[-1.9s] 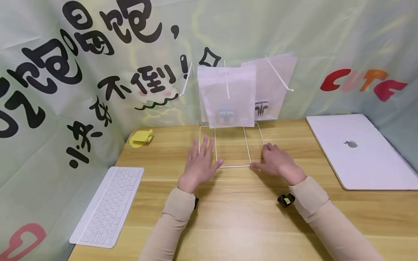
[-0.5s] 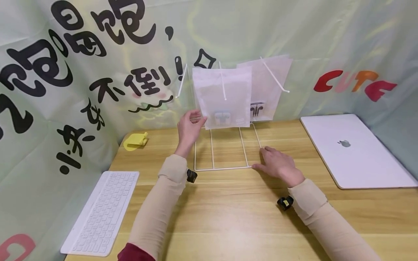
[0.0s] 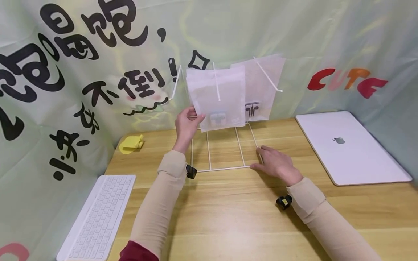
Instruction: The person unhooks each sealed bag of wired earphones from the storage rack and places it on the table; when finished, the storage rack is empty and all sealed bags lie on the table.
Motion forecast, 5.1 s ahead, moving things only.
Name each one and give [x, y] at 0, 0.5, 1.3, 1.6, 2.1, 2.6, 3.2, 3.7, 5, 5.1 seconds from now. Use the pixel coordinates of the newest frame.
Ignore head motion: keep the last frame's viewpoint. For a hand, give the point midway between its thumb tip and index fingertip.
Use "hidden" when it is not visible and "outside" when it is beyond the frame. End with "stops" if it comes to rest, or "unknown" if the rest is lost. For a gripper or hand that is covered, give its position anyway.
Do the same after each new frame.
sealed bag of light blue earphones: [218, 99] [216, 102] [220, 114] [221, 119] [221, 124] [224, 129] [220, 137] [201, 153] [169, 159] [169, 159]
left hand: [205, 112] [206, 115] [207, 129] [207, 135] [207, 142] [205, 148] [199, 156] [180, 166] [147, 165] [147, 164]

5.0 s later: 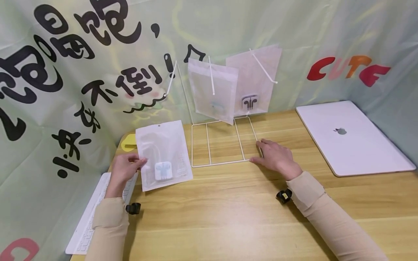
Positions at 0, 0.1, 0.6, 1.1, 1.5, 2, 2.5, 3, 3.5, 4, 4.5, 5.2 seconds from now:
sealed bag of light blue earphones: [163, 155] [164, 155] [165, 159] [167, 159] [167, 159] [179, 158] stops
left hand: [147, 161] [148, 161] [148, 162] [153, 160] [152, 161] [152, 154] [173, 132] [192, 109] [195, 94] [196, 89] [202, 95] [200, 102]

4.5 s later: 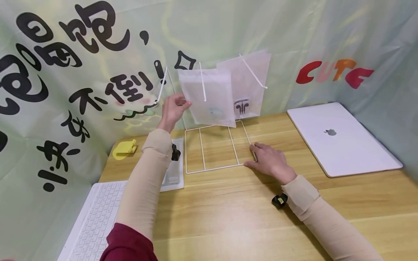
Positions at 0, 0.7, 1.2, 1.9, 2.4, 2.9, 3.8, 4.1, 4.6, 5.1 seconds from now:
sealed bag of mint green earphones: [208, 97] [207, 99] [207, 104] [208, 114] [208, 122] [207, 129] [205, 133] [205, 143] [210, 176] [208, 191]
left hand: [193, 100] [192, 108] [191, 113] [191, 125] [190, 133] [188, 139] [183, 145] [180, 157] [184, 184] [187, 197]

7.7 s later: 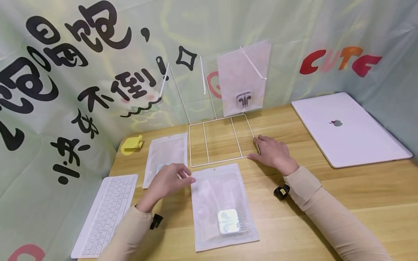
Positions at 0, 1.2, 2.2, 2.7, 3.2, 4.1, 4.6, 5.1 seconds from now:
left hand: [197, 179] [203, 165] stops

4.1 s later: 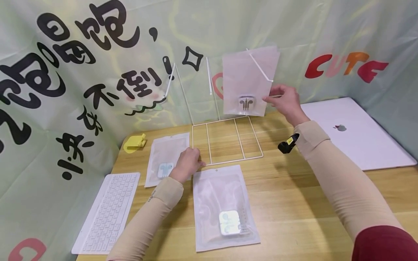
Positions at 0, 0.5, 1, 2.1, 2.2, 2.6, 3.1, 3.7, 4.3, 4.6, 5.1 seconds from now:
sealed bag of black earphones: [249, 83] [250, 86] [252, 87] [258, 97] [259, 98] [260, 102] [263, 107] [269, 116] [278, 124] [279, 128] [286, 145]
right hand: [269, 94] [270, 96] [273, 98] [279, 108] [279, 110] [281, 114] [284, 120] [293, 131] [307, 143] [313, 146] [321, 155]

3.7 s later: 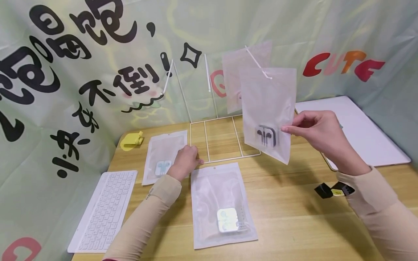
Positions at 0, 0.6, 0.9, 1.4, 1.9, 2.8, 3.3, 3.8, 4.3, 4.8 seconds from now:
sealed bag of black earphones: [268, 114] [278, 122] [278, 126] [286, 143] [294, 134] [284, 134] [282, 134] stops
right hand: [291, 129] [306, 141] [312, 144] [320, 153] [323, 141] [308, 130] [305, 131] [307, 130] [290, 129] [280, 137]

